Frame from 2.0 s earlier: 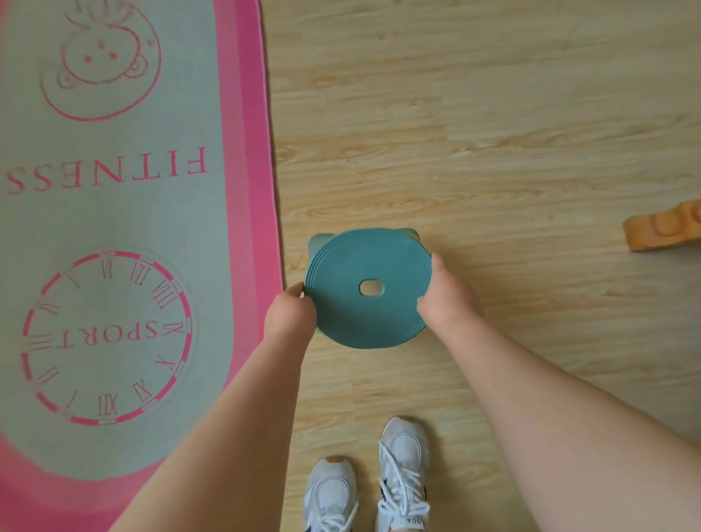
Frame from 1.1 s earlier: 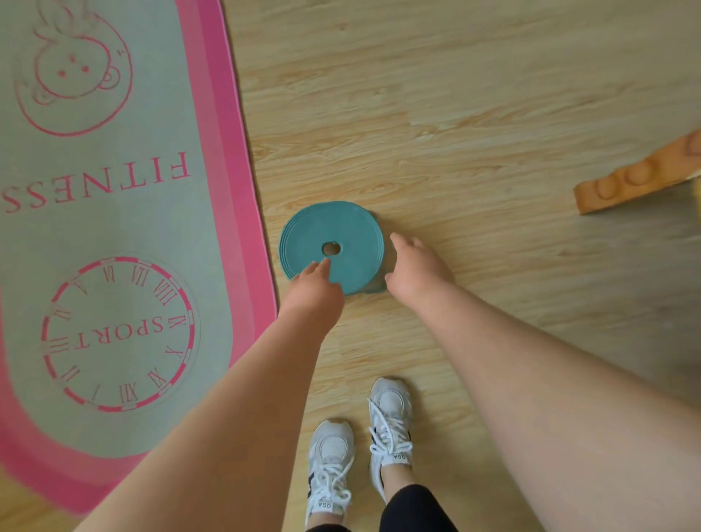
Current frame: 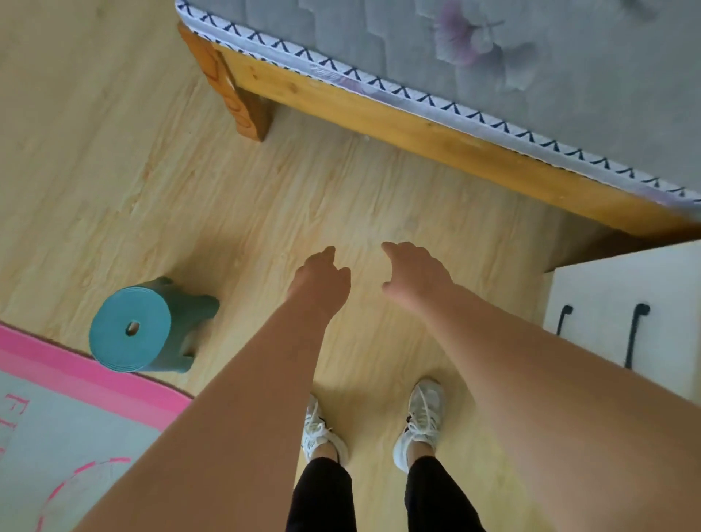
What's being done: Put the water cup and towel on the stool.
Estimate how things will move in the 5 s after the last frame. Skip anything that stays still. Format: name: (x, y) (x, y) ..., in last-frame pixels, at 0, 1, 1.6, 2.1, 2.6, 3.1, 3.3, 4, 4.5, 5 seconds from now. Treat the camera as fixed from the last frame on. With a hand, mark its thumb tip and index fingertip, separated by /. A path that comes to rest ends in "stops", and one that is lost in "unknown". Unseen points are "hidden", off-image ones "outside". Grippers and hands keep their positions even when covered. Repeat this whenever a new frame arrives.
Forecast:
white water cup with red lid: hidden outside outside outside outside (592, 226) (453, 229) (120, 348) (65, 349) (88, 327)
left hand: (339, 264)/(326, 240) (699, 303)/(684, 271) outside outside outside (607, 254)/(603, 213) (460, 264)/(451, 220) (74, 410)/(64, 385) (6, 417)/(0, 395) (26, 375)/(27, 359)
right hand: (391, 278)/(387, 239) outside outside outside outside (593, 265)/(620, 231) (465, 271)/(480, 231) (94, 416)/(97, 352) (9, 416)/(15, 366) (65, 354)/(47, 322)

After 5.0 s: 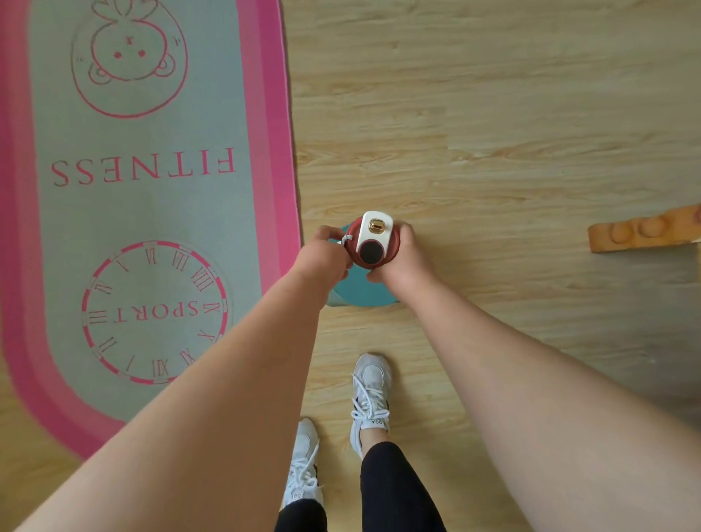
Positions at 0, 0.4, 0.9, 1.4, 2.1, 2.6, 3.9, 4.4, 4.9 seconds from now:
left hand: (341, 262)/(346, 240) (357, 260)/(357, 234) (352, 263)/(349, 224) (405, 339)/(412, 294) outside outside outside outside outside
right hand: (368, 276)/(384, 228) (379, 267)/(390, 223) (382, 265)/(413, 219) (435, 359)/(466, 304) outside outside outside outside outside

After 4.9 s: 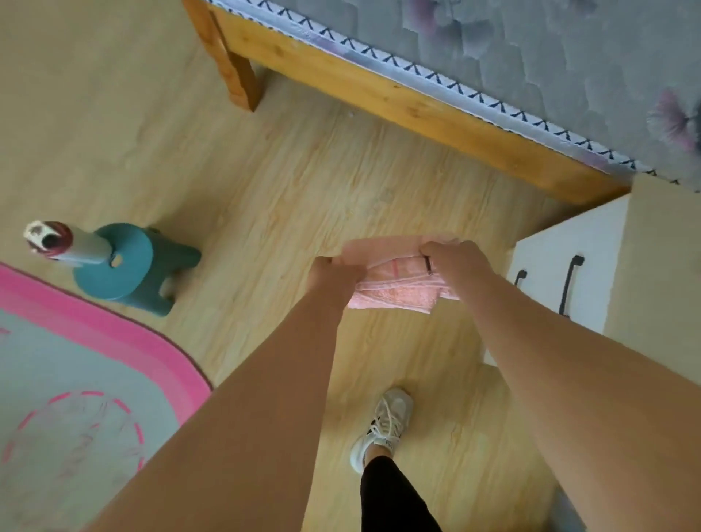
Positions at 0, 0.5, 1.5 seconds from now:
folded pink towel: (394, 274) (232, 283) (157, 275)
left hand: (362, 271)/(344, 264) (124, 296)/(117, 293) (72, 294)/(62, 299)
right hand: (419, 245)/(437, 255) (188, 246)/(218, 246) (93, 249)/(111, 238)

